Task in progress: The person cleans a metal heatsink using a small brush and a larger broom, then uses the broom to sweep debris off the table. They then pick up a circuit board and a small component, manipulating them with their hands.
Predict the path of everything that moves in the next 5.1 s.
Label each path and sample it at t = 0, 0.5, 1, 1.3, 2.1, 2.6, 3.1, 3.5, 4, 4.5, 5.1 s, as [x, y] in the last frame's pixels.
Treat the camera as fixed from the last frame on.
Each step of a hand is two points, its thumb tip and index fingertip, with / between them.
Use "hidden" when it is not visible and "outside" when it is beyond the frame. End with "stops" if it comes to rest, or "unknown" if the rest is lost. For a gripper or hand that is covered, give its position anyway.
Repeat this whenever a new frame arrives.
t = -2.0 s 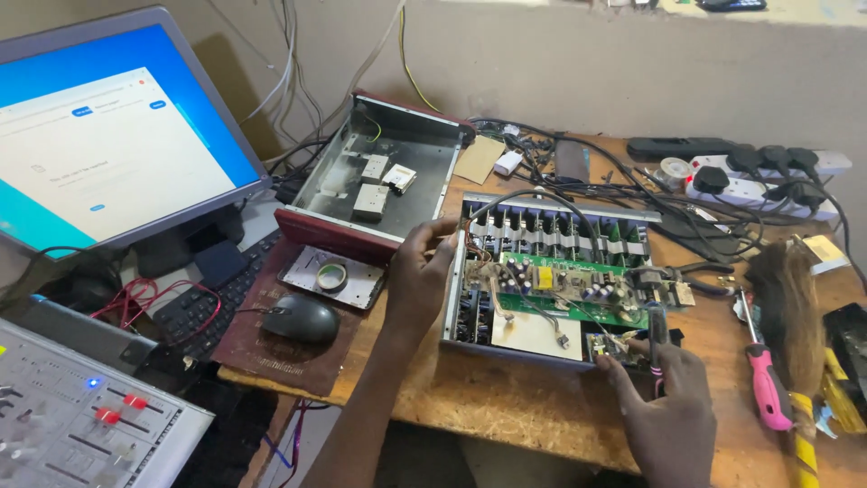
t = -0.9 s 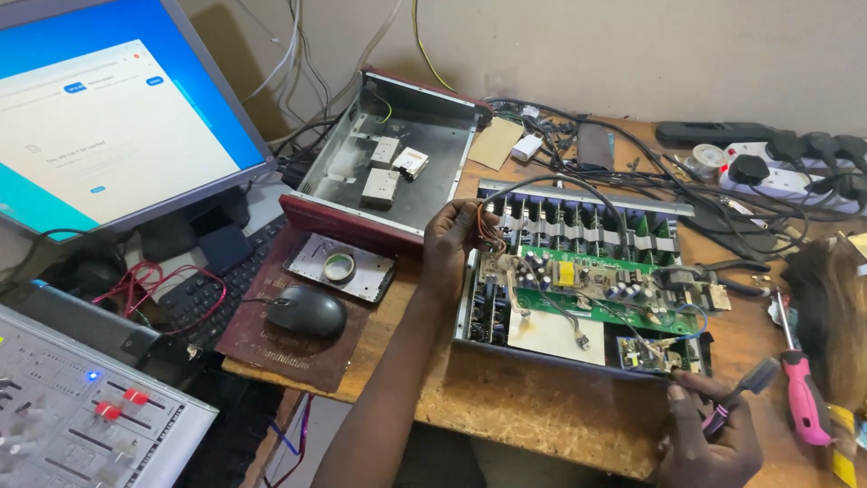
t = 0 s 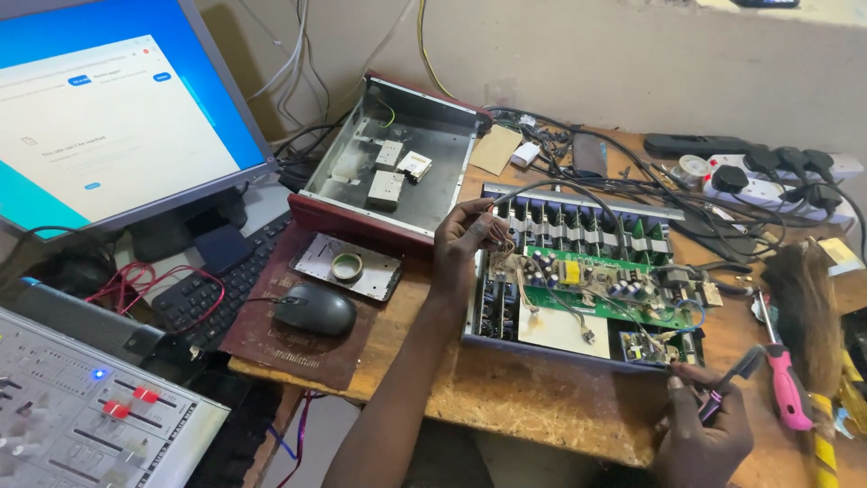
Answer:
pink and black toothbrush: [714, 400] [713, 400] [714, 398] [715, 397] [716, 398] [780, 338] [760, 314] [836, 394] [826, 430] [751, 334] [817, 376]
long power supply circuit board: [601, 281] [601, 281] [601, 281] [601, 281] [601, 281] [601, 281] [613, 267] [649, 366] [652, 368] [615, 297] [623, 302]
small wired circuit board: [653, 347] [653, 347] [653, 347] [653, 347] [653, 347] [653, 347] [653, 347] [659, 400] [650, 401] [642, 397] [652, 403]
left hand: [490, 216]/[493, 204] [487, 218]/[491, 205] [487, 219]/[491, 207] [487, 219]/[492, 207] [508, 245]/[509, 201] [503, 295]/[490, 235] [522, 278]/[514, 236] [531, 376]/[524, 319] [503, 381]/[495, 326] [503, 355]/[488, 316] [629, 449]/[620, 394]
right hand: [674, 380]/[676, 370] [675, 381]/[676, 371] [675, 380]/[675, 372] [678, 382]/[679, 371] [681, 382]/[680, 371] [739, 323]/[745, 311] [729, 293]/[723, 295] [802, 378]/[784, 365] [817, 384]/[793, 383] [731, 291]/[726, 295] [791, 334]/[784, 332]

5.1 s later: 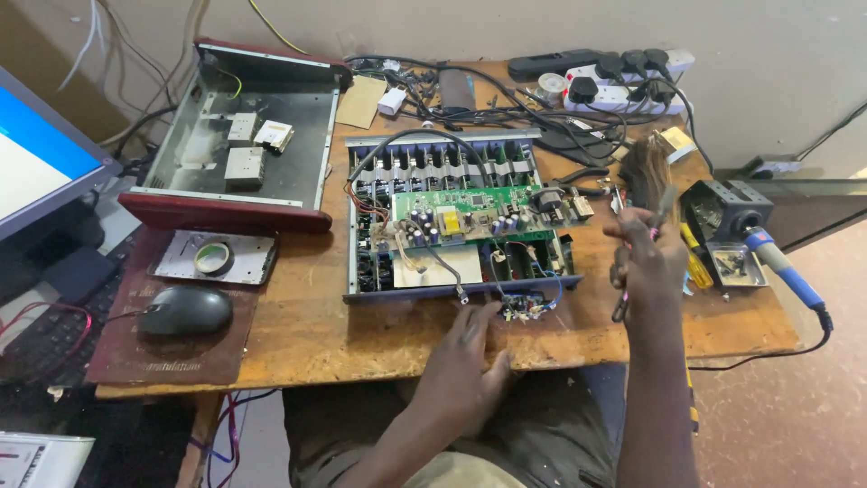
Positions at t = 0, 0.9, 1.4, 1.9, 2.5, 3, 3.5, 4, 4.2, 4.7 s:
pink and black toothbrush: [645, 247] [625, 307] [621, 313] [608, 316] [579, 315] [578, 315] [605, 307] [562, 308] [584, 309] [584, 315]
small wired circuit board: [524, 308] [549, 330] [544, 332] [542, 329] [530, 338] [531, 338] [523, 346] [528, 349] [522, 347] [506, 343]
left hand: [509, 353]/[499, 307] [546, 349]/[537, 313] [536, 352]/[529, 316] [536, 351]/[527, 314] [517, 319]/[516, 291] [479, 301]/[499, 301] [479, 305]/[499, 303] [519, 329]/[523, 320] [538, 335]/[539, 320] [500, 304]/[506, 293]
right hand: [620, 215]/[620, 215] [584, 307]/[579, 285] [582, 309]/[575, 288] [574, 308]/[564, 290] [545, 321]/[536, 314] [547, 321]/[542, 311] [566, 295]/[564, 288] [522, 298]/[522, 305] [556, 293]/[542, 297] [565, 294]/[546, 294]

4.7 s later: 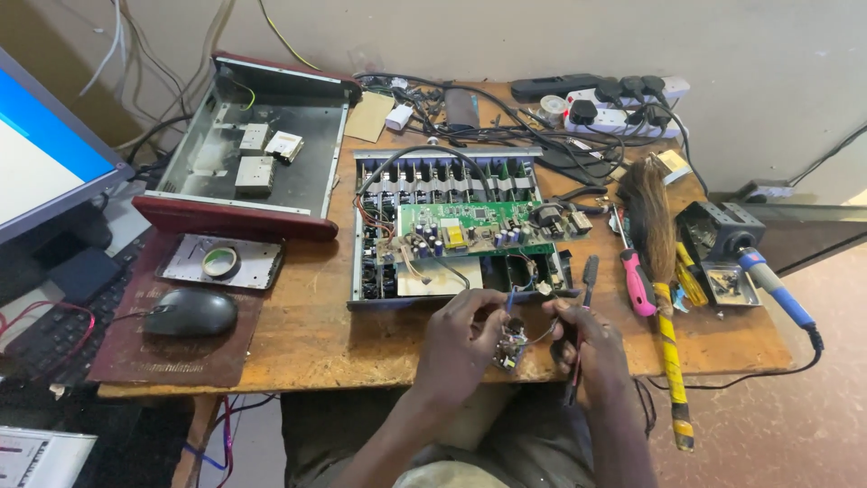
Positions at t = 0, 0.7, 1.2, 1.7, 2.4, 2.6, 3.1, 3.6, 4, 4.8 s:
pink and black toothbrush: [583, 327] [614, 306] [587, 273] [593, 255] [580, 249] [579, 263] stops
small wired circuit board: [511, 344] [506, 327] [506, 327] [506, 327] [504, 298] [504, 298] [495, 312] [489, 311] [488, 304] [483, 301]
open electronics chassis: [457, 228] [457, 225] [443, 196] [441, 186] stops
left hand: [502, 314]/[507, 303] [380, 305]/[361, 269] [370, 268]/[351, 234] [364, 256]/[344, 220] [503, 246]/[505, 237] [481, 248]/[487, 241] [479, 292]/[464, 269] [479, 316]/[474, 299] [475, 297]/[473, 294] [473, 305]/[470, 285]
right hand: [564, 306]/[546, 306] [581, 287]/[581, 289] [559, 256]/[557, 259] [558, 247]/[569, 241] [575, 264]/[578, 239] [571, 264]/[584, 241] [507, 324]/[493, 283] [512, 312]/[502, 294] [518, 306]/[503, 297] [518, 301]/[503, 286]

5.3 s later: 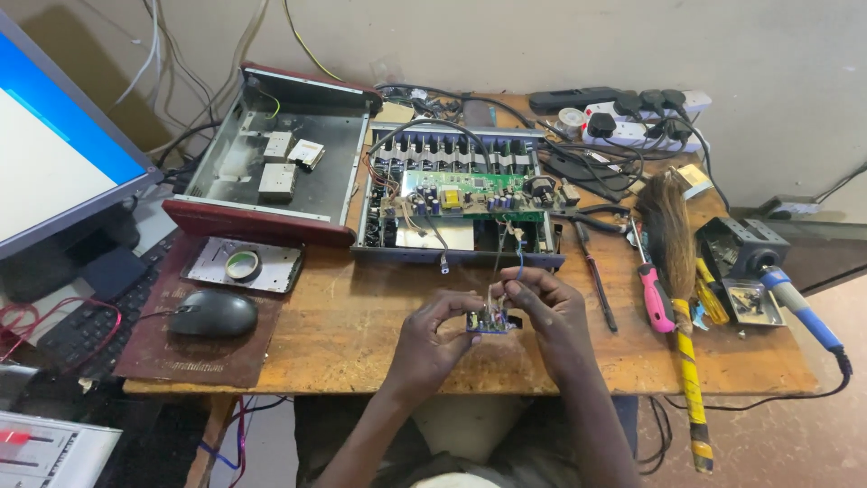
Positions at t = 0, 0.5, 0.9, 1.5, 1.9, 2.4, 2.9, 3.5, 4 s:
small wired circuit board: [488, 320] [485, 319] [482, 326] [476, 340] [464, 349] [428, 350] [415, 342] [414, 327] hidden
left hand: [484, 336]/[483, 308] [497, 334]/[494, 293] [495, 341]/[492, 300] [472, 320]/[483, 313] [472, 297]/[483, 309] [447, 301]/[448, 323] [438, 301]/[436, 323] [428, 293]/[433, 299] [451, 276]/[447, 276]
right hand: [507, 288]/[502, 276] [520, 287]/[509, 274] [528, 282]/[511, 268] [500, 278]/[487, 266] [493, 285]/[480, 278] [501, 278]/[487, 277] [478, 284]/[472, 285] [584, 269]/[563, 252] [573, 283]/[578, 268]

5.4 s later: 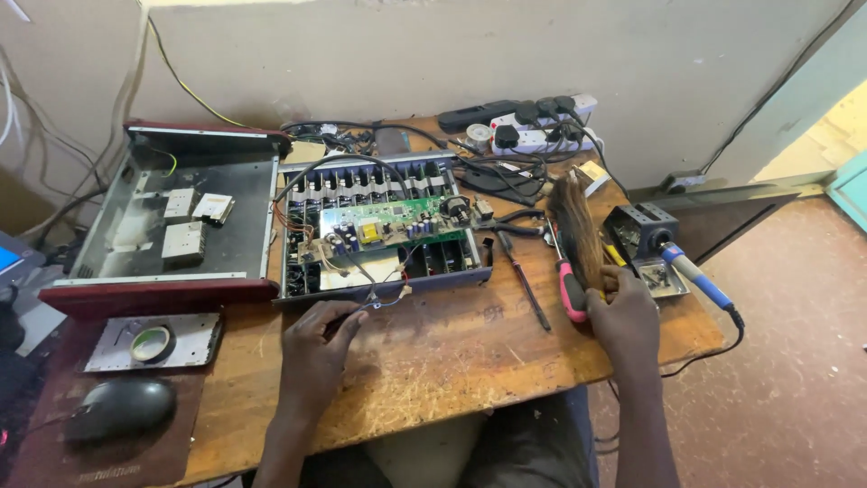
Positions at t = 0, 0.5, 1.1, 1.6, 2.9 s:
yellow-handled broom: [596, 291] [582, 292] [595, 313] stops
pink-handled screwdriver: [569, 282] [546, 281] [556, 289] stops
black pliers: [519, 222] [519, 222] [519, 222] [508, 217] [516, 205]
right hand: [592, 293]/[603, 269] [569, 289]/[573, 267] [555, 240]/[546, 218] [519, 223]/[511, 210] [524, 218]/[532, 225]

